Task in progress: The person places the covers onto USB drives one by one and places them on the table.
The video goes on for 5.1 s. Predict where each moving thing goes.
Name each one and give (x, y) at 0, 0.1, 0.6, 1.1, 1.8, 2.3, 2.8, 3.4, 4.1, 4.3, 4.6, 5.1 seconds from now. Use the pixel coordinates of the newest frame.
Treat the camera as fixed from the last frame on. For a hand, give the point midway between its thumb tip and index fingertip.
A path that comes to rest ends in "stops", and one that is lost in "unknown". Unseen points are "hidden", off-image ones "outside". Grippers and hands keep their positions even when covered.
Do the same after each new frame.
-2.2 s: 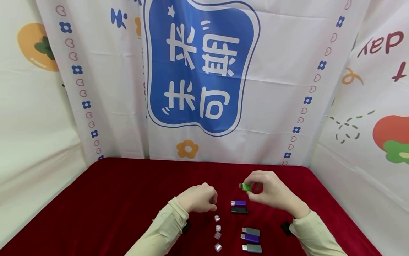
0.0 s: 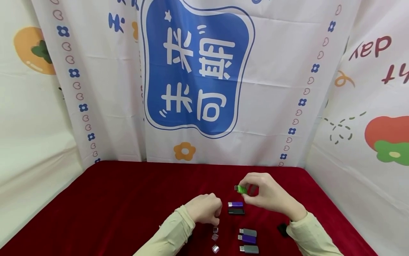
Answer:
green USB drive: (241, 189) (241, 189) (243, 188) (244, 188) (244, 187) (244, 189) (242, 191) (240, 194) (238, 195) stops
clear USB cap: (215, 221) (216, 220) (215, 209) (215, 197) (219, 189) (222, 188) (227, 190) (230, 193) (232, 194) stops
left hand: (209, 220) (209, 217) (212, 210) (213, 198) (216, 190) (219, 189) (223, 191) (225, 194) (226, 195) (226, 195) (224, 196) (223, 198)
right hand: (236, 193) (236, 193) (237, 192) (239, 191) (239, 191) (238, 192) (235, 195) (234, 197) (233, 198) (232, 198) stops

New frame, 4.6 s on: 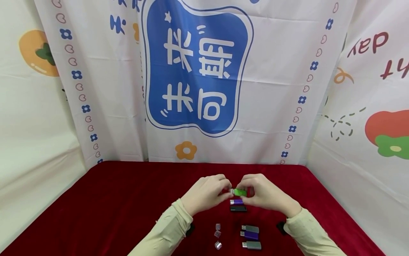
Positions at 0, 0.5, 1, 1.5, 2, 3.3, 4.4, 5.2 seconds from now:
green USB drive: (240, 192) (239, 193) (239, 194) (240, 196) (239, 197) (238, 216) stops
clear USB cap: (232, 191) (232, 193) (232, 193) (232, 195) (232, 196) (233, 216) stops
left hand: (225, 193) (225, 195) (225, 195) (224, 198) (224, 199) (220, 199) stops
right hand: (233, 195) (232, 197) (231, 198) (232, 199) (232, 199) (235, 216) (236, 215) (246, 226)

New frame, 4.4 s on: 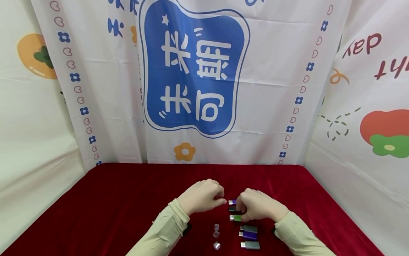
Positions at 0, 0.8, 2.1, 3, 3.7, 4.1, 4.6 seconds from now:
gray USB drive: (249, 229) (248, 229) (247, 229) (246, 225) (246, 218) (251, 206) (255, 198)
left hand: (218, 202) (217, 201) (217, 203) (216, 204) (213, 202) (209, 202) (212, 215)
right hand: (234, 215) (244, 227) (241, 229) (241, 225) (241, 219) (246, 209) (250, 201)

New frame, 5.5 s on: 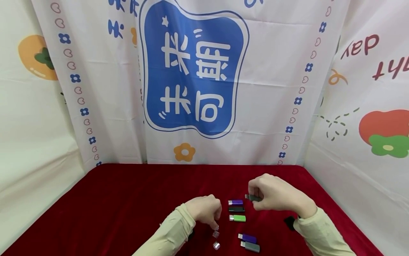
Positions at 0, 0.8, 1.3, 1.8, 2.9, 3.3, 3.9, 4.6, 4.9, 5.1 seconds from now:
clear USB cap: (216, 227) (216, 228) (217, 228) hidden hidden hidden (221, 193) (228, 191) (230, 193) (230, 194)
left hand: (211, 225) (211, 226) (211, 227) (211, 227) (217, 219) (215, 210) (217, 194) (223, 193) (226, 195) (226, 196)
right hand: (248, 201) (248, 201) (247, 201) (247, 201) (248, 201) (248, 200) (246, 199) (243, 198) (240, 199) (239, 200)

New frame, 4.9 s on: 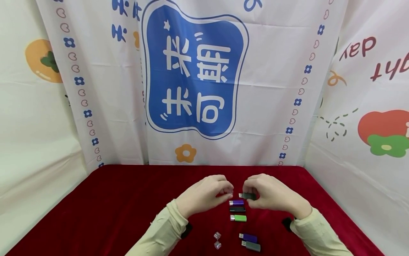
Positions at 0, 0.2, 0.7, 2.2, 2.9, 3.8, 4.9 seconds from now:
gray USB drive: (247, 196) (247, 197) (245, 197) (241, 198) (241, 198) (240, 205) (237, 225)
clear USB cap: (231, 193) (231, 194) (233, 196) (234, 197) (234, 197) (234, 205) (231, 225)
left hand: (227, 195) (227, 195) (228, 197) (228, 199) (227, 199) (224, 205) (219, 201)
right hand: (241, 199) (240, 199) (238, 200) (236, 200) (234, 201) (236, 209) (232, 226)

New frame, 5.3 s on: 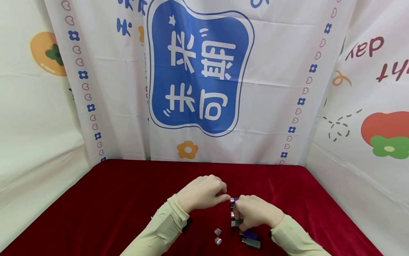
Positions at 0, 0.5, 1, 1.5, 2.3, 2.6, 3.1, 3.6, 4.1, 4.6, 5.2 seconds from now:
blue-purple USB drive: (249, 235) (249, 235) (248, 234) (248, 235) (252, 212) (250, 196) (255, 192) stops
left hand: (221, 199) (220, 198) (218, 200) (218, 201) (216, 202) (216, 201) (215, 204) (215, 219) (211, 227) (213, 229) (215, 229)
right hand: (234, 224) (242, 220) (248, 232) (248, 233) (248, 215) (248, 200) (251, 197) stops

